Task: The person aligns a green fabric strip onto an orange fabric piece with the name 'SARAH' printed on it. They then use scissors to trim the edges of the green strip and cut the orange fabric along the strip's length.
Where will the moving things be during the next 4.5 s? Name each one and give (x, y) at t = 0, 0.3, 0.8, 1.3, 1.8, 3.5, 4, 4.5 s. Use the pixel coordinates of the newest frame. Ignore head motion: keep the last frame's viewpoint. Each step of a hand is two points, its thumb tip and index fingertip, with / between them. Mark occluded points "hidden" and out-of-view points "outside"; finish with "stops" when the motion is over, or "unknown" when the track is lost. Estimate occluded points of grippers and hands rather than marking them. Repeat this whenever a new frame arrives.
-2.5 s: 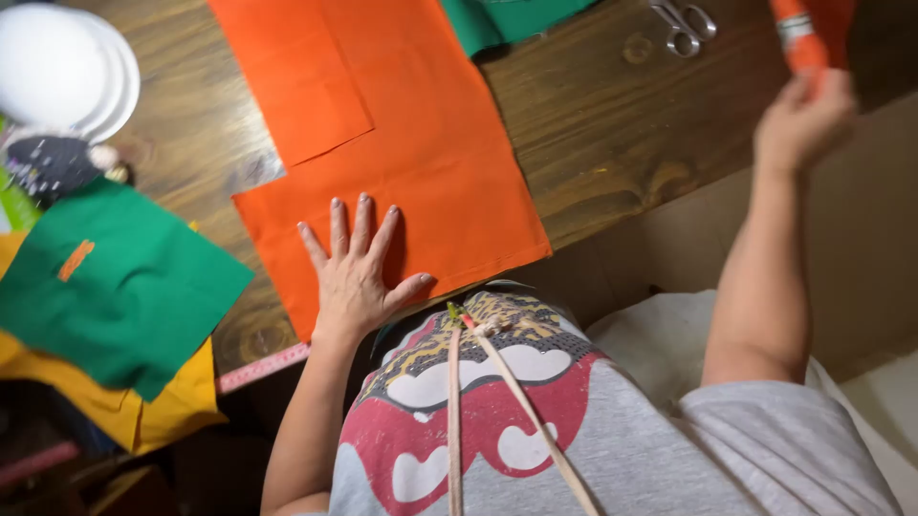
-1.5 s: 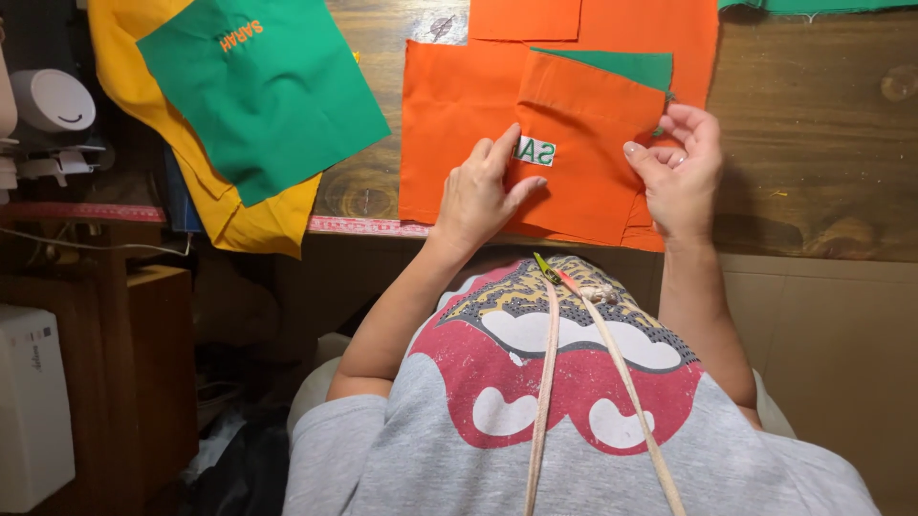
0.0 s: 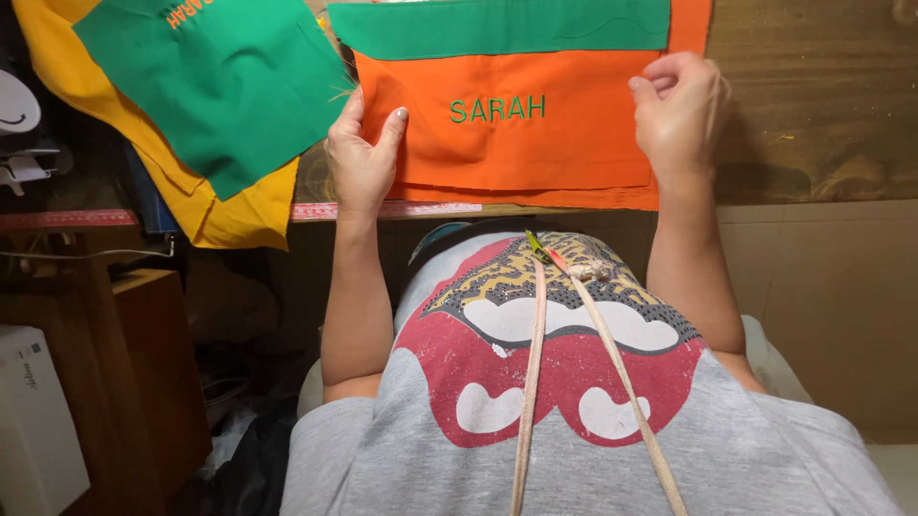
orange SARAH fabric panel with green strip: (505, 95) (507, 97) (551, 90) (550, 90) (538, 100) hidden (567, 99) (547, 98)
left hand: (400, 110)/(375, 79) (407, 113)/(380, 81) (418, 111)/(398, 137) (413, 123)/(396, 141) (471, 45)/outside unknown
right hand: (636, 79)/(645, 79) (625, 86)/(644, 80) (677, 98)/(709, 75) (681, 93)/(710, 84) (602, 46)/outside unknown

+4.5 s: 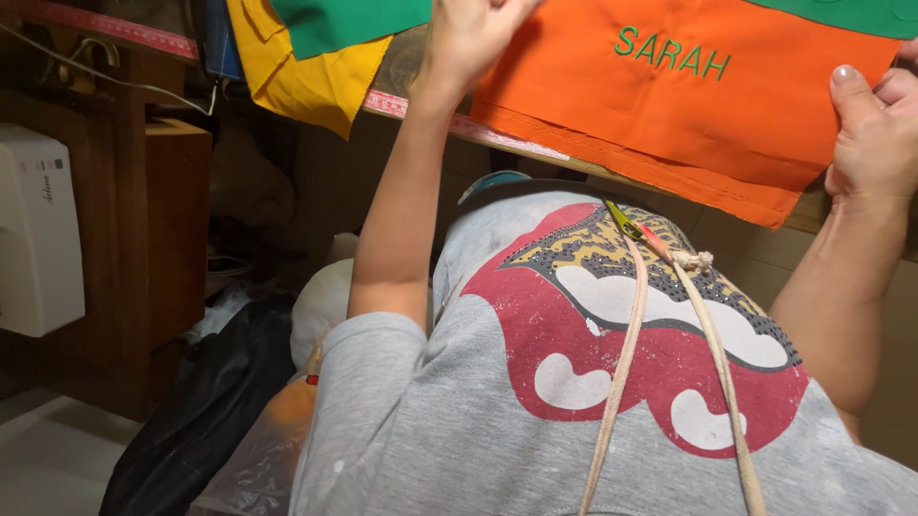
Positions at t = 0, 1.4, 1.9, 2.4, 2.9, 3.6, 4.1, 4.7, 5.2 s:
orange SARAH fabric panel with green strip: (678, 60) (669, 65) (696, 53) (690, 60) (716, 56) (692, 47) stops
left hand: outside/(496, 9) (516, 47)/outside (524, 50)/outside (536, 57)/outside (542, 23)/outside outside outside (655, 116)/outside (605, 159)/(637, 112)
right hand: (846, 68)/(879, 52) (793, 149)/(888, 120) (805, 155)/(894, 127) (713, 80)/outside (710, 83)/outside (709, 73)/outside (709, 79)/outside (794, 85)/(853, 19) (847, 112)/(857, 93)

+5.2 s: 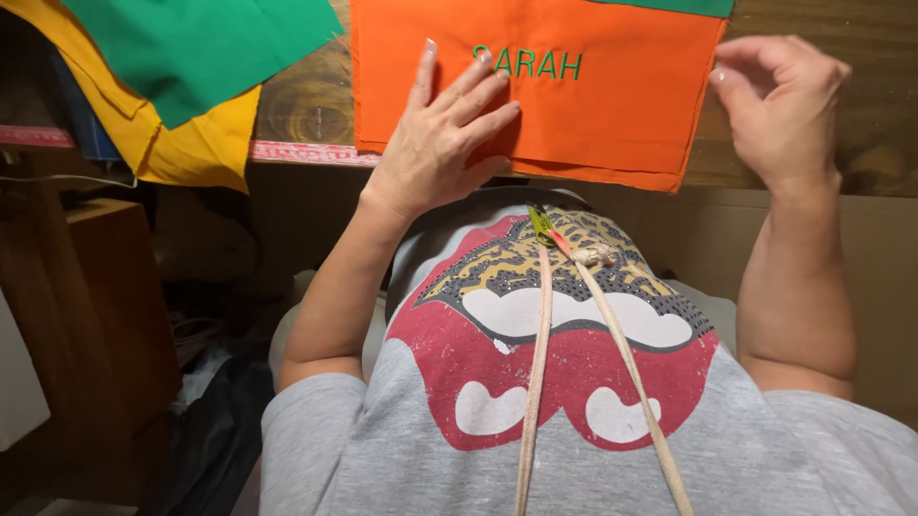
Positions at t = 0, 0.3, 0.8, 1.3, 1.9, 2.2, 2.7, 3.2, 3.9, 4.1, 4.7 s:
orange SARAH fabric panel with green strip: (534, 69) (534, 69) (526, 41) (538, 49) (549, 56) (549, 48) (553, 41) (544, 45) (535, 46) stops
left hand: (504, 159)/(518, 110) (460, 144)/(491, 109) (496, 141)/(495, 141) (404, 134)/(372, 135) (391, 116)/(372, 123) (385, 113)/(365, 128) (384, 115)/(367, 129) (363, 125)/(356, 113) (359, 135)/(366, 128) (391, 140)/(369, 139) (369, 129)/(362, 139)
right hand: (715, 67)/(718, 47) (671, 108)/(685, 86) (681, 92)/(692, 96) (708, 103)/(715, 111) (702, 106)/(709, 111) (689, 107)/(702, 121) (696, 103)/(704, 123) (697, 107)/(704, 120) (700, 101)/(710, 115) (698, 101)/(708, 117) (690, 101)/(701, 115)

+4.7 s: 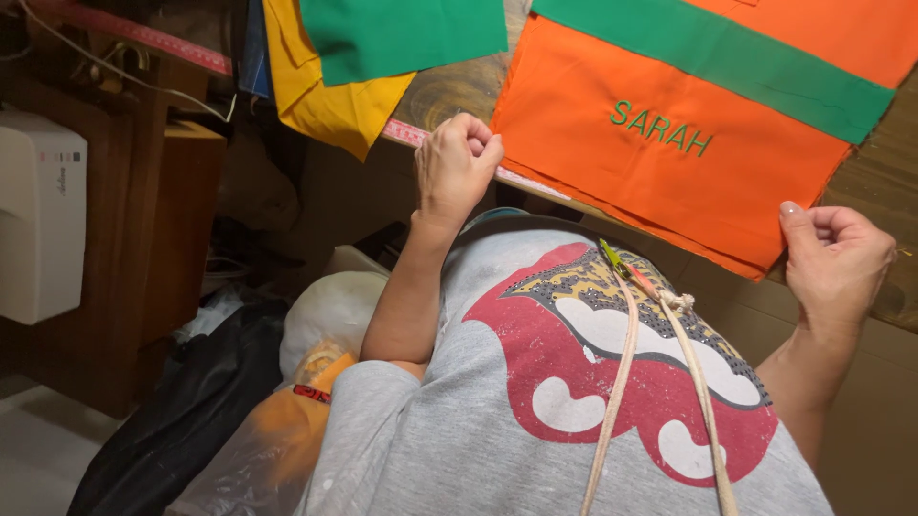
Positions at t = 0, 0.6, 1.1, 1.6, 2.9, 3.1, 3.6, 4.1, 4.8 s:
orange SARAH fabric panel with green strip: (677, 115) (672, 115) (670, 122) (670, 122) (666, 137) stops
left hand: (495, 141)/(485, 147) (488, 141)/(479, 148) (501, 129)/(486, 145) (500, 130)/(483, 146) (667, 163)/(668, 63) (772, 167)/(793, 83) (806, 98)/(716, 43) (816, 89)/(724, 36) (795, 89)/(703, 72)
right hand: (791, 204)/(796, 220) (787, 199)/(794, 218) (814, 174)/(816, 196) (815, 174)/(819, 197) (866, 197)/(875, 210) outside outside outside outside

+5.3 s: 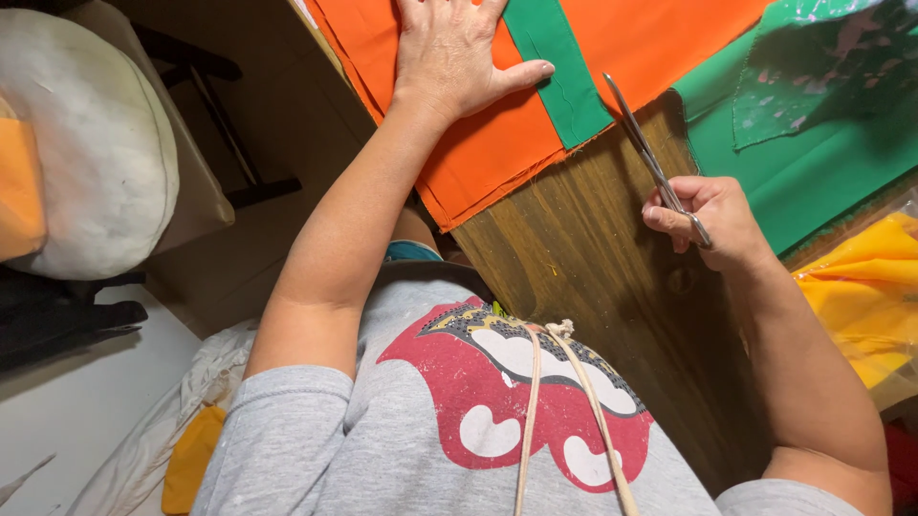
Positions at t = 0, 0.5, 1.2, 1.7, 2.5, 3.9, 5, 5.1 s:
metal scissors: (657, 172) (656, 170) (648, 149) (634, 126) (616, 94) (578, 21) outside outside
left hand: (549, 67)/(496, 3) (547, 66)/(496, 4) (551, 67)/outside (554, 69)/outside (550, 44)/outside (549, 52)/outside (548, 49)/outside (549, 49)/outside
right hand: (641, 215)/(649, 216) (638, 216)/(654, 218) (636, 193)/(648, 200) (622, 172)/(641, 187) (601, 136)/(623, 150) (569, 66)/(586, 88) (539, 11)/(576, 34) (538, 8)/(569, 35)

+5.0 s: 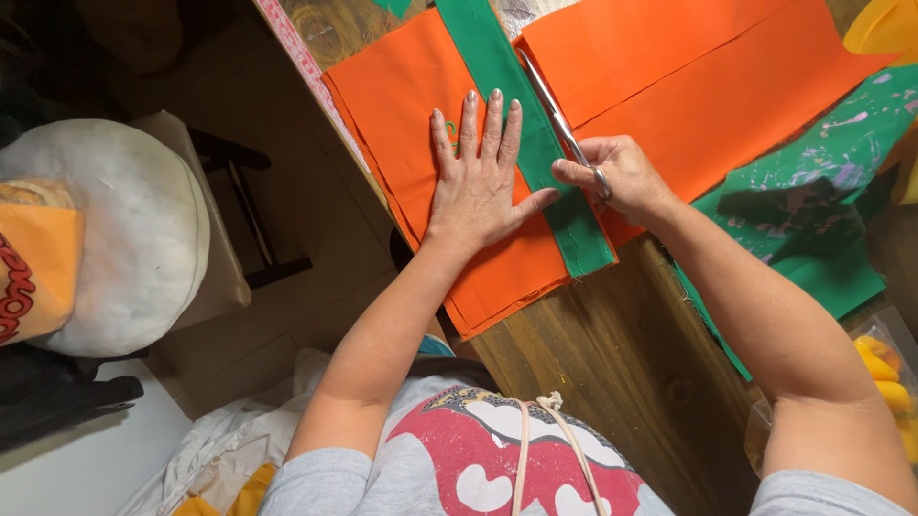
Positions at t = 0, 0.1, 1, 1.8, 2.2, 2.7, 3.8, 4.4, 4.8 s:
metal scissors: (568, 133) (568, 132) (550, 103) (588, 380) (544, 396) (512, 374) (589, 410) (463, 425) (404, 375)
left hand: (560, 191)/(516, 103) (561, 191)/(516, 101) (560, 195)/(516, 104) (445, 236)/(424, 213) (464, 327)/(464, 327) (468, 327)/(469, 330) (429, 269)/(420, 258) (454, 306)/(508, 292) (439, 310)/(508, 269)
right hand: (553, 165)/(583, 181) (552, 163)/(577, 182) (532, 134)/(562, 154) (595, 437)/(610, 429) (542, 441)/(551, 446) (506, 407)/(515, 414) (590, 454)/(585, 451) (437, 463)/(430, 438) (367, 391)/(361, 373)

